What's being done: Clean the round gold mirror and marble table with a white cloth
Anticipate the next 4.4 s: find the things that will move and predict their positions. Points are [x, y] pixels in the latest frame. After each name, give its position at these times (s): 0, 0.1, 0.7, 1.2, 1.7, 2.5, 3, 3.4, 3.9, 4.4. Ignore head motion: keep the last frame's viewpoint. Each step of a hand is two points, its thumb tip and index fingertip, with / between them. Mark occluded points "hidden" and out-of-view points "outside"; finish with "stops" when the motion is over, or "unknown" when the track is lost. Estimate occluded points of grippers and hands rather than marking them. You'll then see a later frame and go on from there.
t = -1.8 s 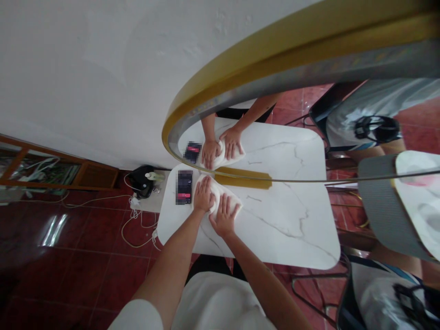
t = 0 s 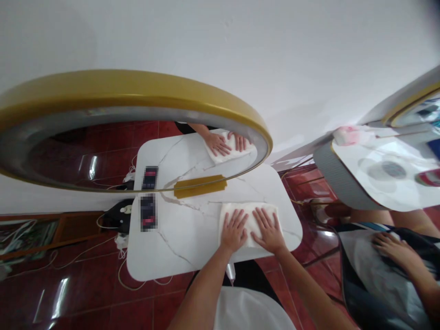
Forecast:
white cloth: [249, 224] [251, 218] [256, 188] [269, 213] [247, 238] [217, 236] [178, 223] [8, 189] [105, 188] [103, 187]
left hand: [246, 231]/[248, 215] [248, 225]/[250, 210] [252, 194]/[254, 181] [267, 222]/[269, 207] [239, 245]/[243, 228] [150, 222]/[146, 213] [44, 212]/[30, 192] [8, 182]/[46, 161] [28, 179]/[53, 160] [26, 179]/[50, 159]
right hand: [253, 232]/[254, 212] [255, 225]/[256, 207] [259, 193]/[258, 178] [274, 220]/[275, 204] [243, 249]/[250, 229] [215, 243]/[219, 225] [191, 226]/[178, 215] [81, 202]/outside [111, 202]/[72, 199] [94, 207]/[62, 192]

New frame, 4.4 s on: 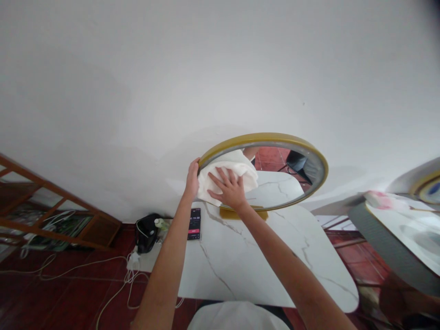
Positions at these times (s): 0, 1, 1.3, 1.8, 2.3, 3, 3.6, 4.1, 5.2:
white cloth: [227, 178] [223, 179] [220, 188] [225, 197] [219, 185] [232, 206] [225, 204] [253, 221] [256, 224]
right hand: [212, 190]/[210, 174] [209, 190]/[207, 175] [214, 199]/[202, 193] [219, 207]/[209, 204] [210, 196]/[197, 192] [222, 211]/[213, 207] [216, 208]/[206, 202] [251, 221]/[243, 208] [259, 214]/[264, 213]

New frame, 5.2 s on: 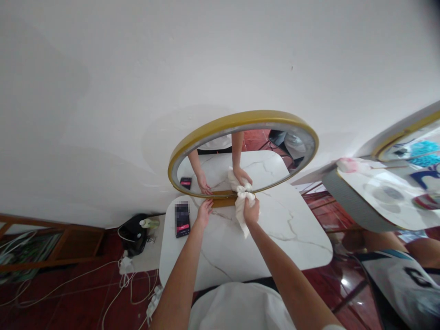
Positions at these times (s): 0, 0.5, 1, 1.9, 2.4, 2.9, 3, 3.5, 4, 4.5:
white cloth: [245, 209] [230, 208] [248, 211] [236, 213] [254, 208] [232, 213] [233, 212] [222, 210] [223, 212] [234, 211]
left hand: [209, 201]/[210, 198] [210, 201]/[211, 198] [211, 207]/[211, 199] [214, 219]/[215, 205] [215, 219]/[214, 205] [213, 220]/[214, 204] [213, 220]/[214, 204] [210, 215]/[208, 203] stops
right hand: [247, 199]/[252, 196] [229, 201]/[232, 197] [251, 198]/[259, 198] [225, 209]/[224, 202] [245, 205]/[248, 200] [220, 211]/[222, 201] [221, 212]/[222, 201] [215, 207]/[216, 200] [218, 205]/[220, 200] [228, 203]/[229, 200]

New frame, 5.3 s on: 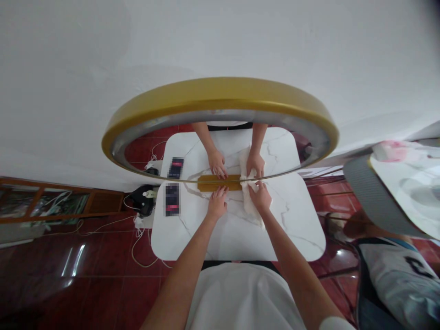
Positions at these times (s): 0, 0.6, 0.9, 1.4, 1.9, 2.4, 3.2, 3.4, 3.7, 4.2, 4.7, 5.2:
white cloth: [254, 201] [255, 201] [257, 201] [253, 203] [251, 199] [255, 195] [245, 196] [235, 198] [224, 198] [244, 197] [229, 197] [238, 197]
left hand: [223, 203]/[228, 188] [224, 203]/[229, 188] [224, 203]/[229, 188] [224, 203]/[229, 188] [224, 203]/[229, 188] [224, 204]/[229, 188] [211, 202]/[209, 188] [205, 202]/[206, 188] [203, 203]/[206, 189] stops
right hand: [250, 185]/[254, 184] [251, 186]/[255, 183] [252, 186]/[256, 184] [246, 207]/[238, 197] [245, 199]/[244, 186] [251, 191]/[250, 181] [234, 203]/[233, 190] [223, 208]/[224, 190] [213, 209]/[210, 193] [234, 203]/[233, 190] [220, 204]/[218, 191] [228, 203]/[227, 190]

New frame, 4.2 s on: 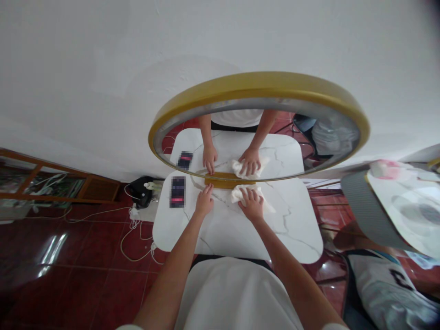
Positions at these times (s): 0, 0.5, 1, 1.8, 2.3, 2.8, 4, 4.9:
white cloth: [251, 196] [236, 194] [244, 196] [265, 205] [231, 201] [256, 201] [239, 195] [224, 192]
right hand: [240, 201]/[241, 189] [227, 200]/[226, 188] [234, 200]/[235, 188] [254, 204]/[259, 192] [222, 203]/[223, 193] [247, 200]/[252, 192] [231, 198]/[231, 187] [216, 196]/[214, 185]

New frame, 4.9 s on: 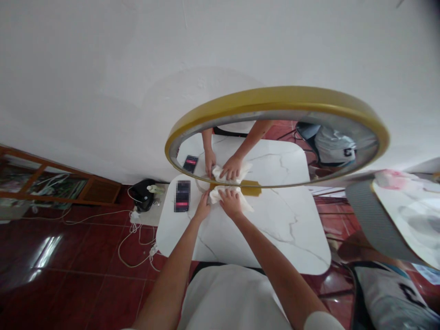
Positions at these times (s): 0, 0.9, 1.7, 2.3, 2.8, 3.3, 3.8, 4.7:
white cloth: [230, 197] [268, 203] [270, 203] [272, 202] [272, 205] [337, 200] [414, 142] [371, 170]
left hand: [208, 205]/[210, 189] [229, 215]/[238, 200] [232, 209]/[238, 194] [232, 210]/[238, 194] [234, 209]/[240, 195] [296, 170]/[343, 146] [336, 140]/[373, 101] [332, 137]/[364, 104]
right hand: [222, 201]/[219, 190] [260, 204]/[260, 193] [260, 206]/[256, 194] [262, 202]/[260, 192] [268, 202]/[271, 195] [332, 203]/[344, 195] [357, 161]/[420, 126] [337, 178]/[389, 166]

